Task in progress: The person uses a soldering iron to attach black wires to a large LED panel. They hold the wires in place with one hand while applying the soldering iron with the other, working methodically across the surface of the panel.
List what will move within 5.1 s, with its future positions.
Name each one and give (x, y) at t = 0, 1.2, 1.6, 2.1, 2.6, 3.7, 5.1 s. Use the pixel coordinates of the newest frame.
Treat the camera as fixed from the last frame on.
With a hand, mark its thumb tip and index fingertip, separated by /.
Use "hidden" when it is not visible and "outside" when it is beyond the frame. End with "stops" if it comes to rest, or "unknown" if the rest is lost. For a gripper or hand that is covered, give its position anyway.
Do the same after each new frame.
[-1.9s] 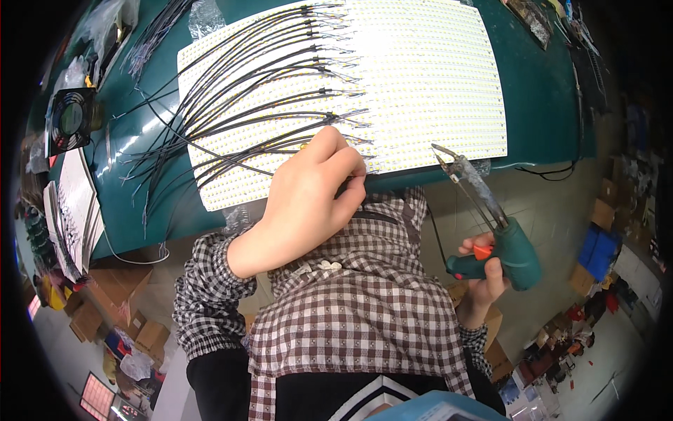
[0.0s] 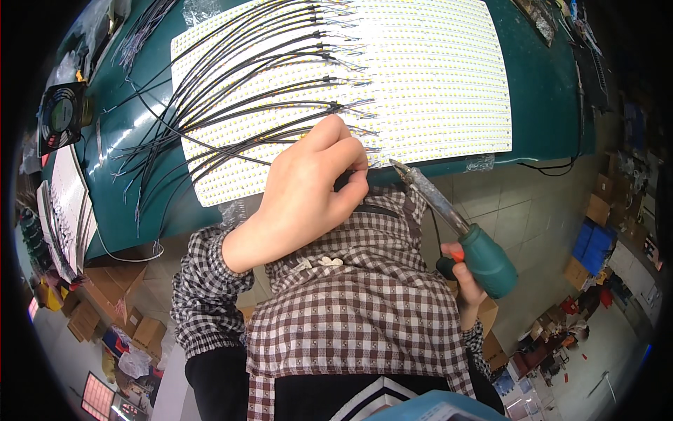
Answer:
green soldering gun: (473, 240) (470, 240) (468, 240) (474, 241) (508, 229) (583, 169) (570, 149)
white LED panel with wires: (347, 86) (347, 86) (347, 86) (347, 86) (347, 86) (347, 86) (94, 73)
fanned bunch of black wires: (233, 95) (236, 92) (237, 93) (237, 94) (233, 90) (249, 149) hidden
left hand: (357, 175)/(355, 169) (359, 172)/(359, 166) (356, 172)/(358, 166) (358, 173)/(358, 168) (360, 178)/(356, 172) (221, 220)/(188, 123) unknown
right hand: (445, 263)/(452, 243) (442, 264)/(449, 249) (440, 265)/(450, 244) (446, 265)/(452, 249) (503, 255)/(489, 226) (588, 175)/(575, 163) (575, 159)/(562, 144)

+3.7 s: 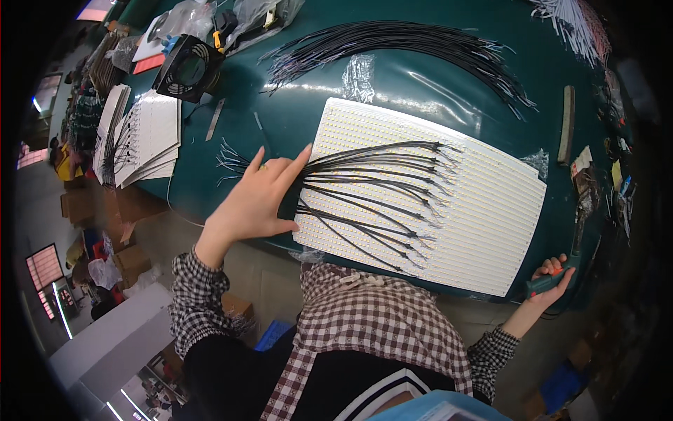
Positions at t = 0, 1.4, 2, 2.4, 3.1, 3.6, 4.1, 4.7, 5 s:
green soldering gun: (568, 263) (561, 246) (555, 254) (561, 250) (553, 234) (556, 222) (539, 221) (541, 235) (535, 236)
white LED panel with wires: (421, 200) (315, 93) (451, 206) (461, 201) (437, 211) stops
fanned bunch of black wires: (342, 184) outside (518, 240) (397, 143) (361, 182) (363, 188) (370, 196) stops
left hand: (294, 225)/(307, 145) outside (556, 199)/(556, 198) (336, 105)/(390, 69) (296, 167)/(319, 120) (441, 160)/(438, 146) (446, 154)/(443, 150) stops
right hand: (571, 268)/(562, 257) (563, 254)/(556, 241) (560, 261)/(553, 248) (560, 257)/(551, 245) (552, 243)/(542, 231) (555, 238)/(544, 223) (540, 235)/(526, 223) (533, 256)/(530, 237) (522, 259)/(525, 238)

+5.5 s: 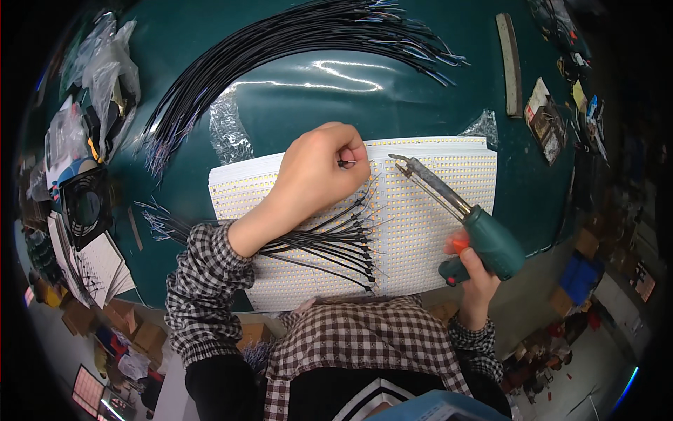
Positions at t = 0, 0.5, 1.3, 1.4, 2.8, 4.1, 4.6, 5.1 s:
green soldering gun: (476, 221) (467, 225) (459, 226) (459, 226) (482, 229) (473, 231) (467, 234) (463, 233)
left hand: (359, 163)/(353, 159) (359, 164)/(354, 161) (358, 162)/(354, 159) (358, 162)/(354, 159) (362, 175)/(356, 173) stops
right hand: (459, 252)/(463, 229) (443, 255)/(454, 237) (436, 254)/(448, 237) (436, 254)/(448, 237) (464, 258)/(465, 234) (454, 261)/(456, 237) (442, 265)/(455, 239) (436, 263)/(451, 240)

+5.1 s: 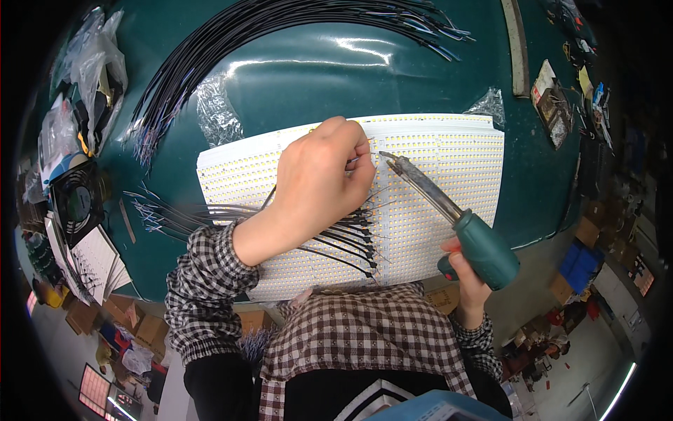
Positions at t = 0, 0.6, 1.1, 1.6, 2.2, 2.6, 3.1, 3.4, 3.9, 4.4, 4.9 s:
green soldering gun: (469, 224) (464, 222) (463, 222) (463, 224) (469, 224) (483, 222) (487, 230) (487, 229) (476, 230) (467, 232) (463, 231)
fanned bunch of black wires: (289, 222) (288, 222) (287, 221) (286, 220) (286, 218) (254, 221) (258, 221) stops
right hand: (440, 255)/(457, 231) (436, 253)/(451, 232) (435, 253)/(449, 234) (433, 255)/(448, 235) (436, 254)/(451, 235) (465, 252)/(463, 231) (468, 260)/(466, 238) (467, 260)/(466, 239) (453, 260)/(458, 236) (441, 261)/(454, 237) (432, 261)/(449, 240)

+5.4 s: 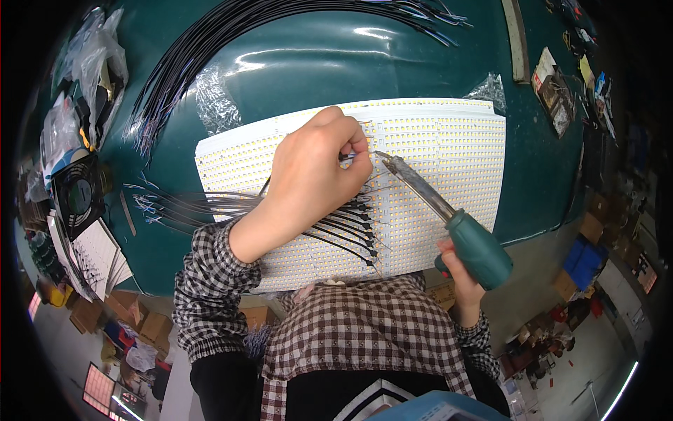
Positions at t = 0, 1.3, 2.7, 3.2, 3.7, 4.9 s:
green soldering gun: (463, 224) (489, 222) (471, 228) (462, 230) (460, 229) (457, 227)
left hand: (359, 153)/(354, 152) (364, 182)/(357, 165) (359, 167)/(353, 166) stops
right hand: (434, 254)/(448, 234) (469, 251)/(472, 224) (446, 257)/(454, 235) (432, 258)/(446, 241) stops

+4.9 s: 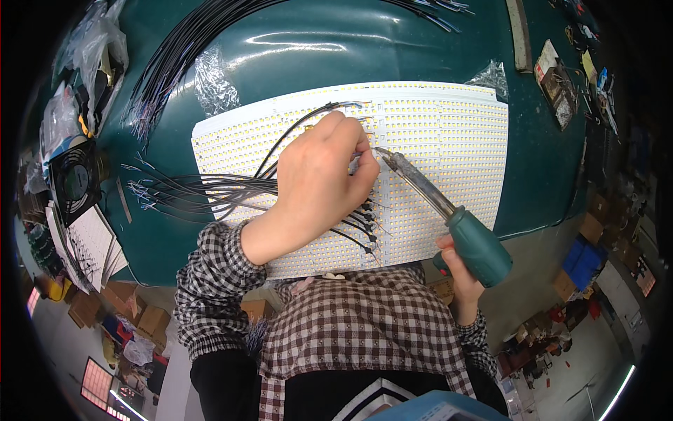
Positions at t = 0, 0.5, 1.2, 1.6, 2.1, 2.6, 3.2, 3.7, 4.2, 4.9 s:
green soldering gun: (463, 221) (470, 222) (486, 221) (484, 223) (480, 224) (472, 230) (463, 229) (466, 229) (473, 230) (485, 231)
left hand: (364, 153)/(357, 151) (361, 152)/(356, 150) (351, 175)/(354, 165) (362, 171)/(359, 168) (363, 164)/(358, 164) (362, 162)/(359, 163) (362, 160)/(359, 163) (362, 160)/(357, 163) (360, 169)/(358, 166) (347, 167)/(346, 154)
right hand: (432, 250)/(449, 231) (437, 251)/(453, 231) (464, 249)/(466, 224) (464, 251)/(465, 229) (458, 253)/(460, 231) (453, 255)/(456, 234) (433, 257)/(449, 237) (440, 256)/(450, 237) (446, 255)/(457, 235) (462, 257)/(466, 238)

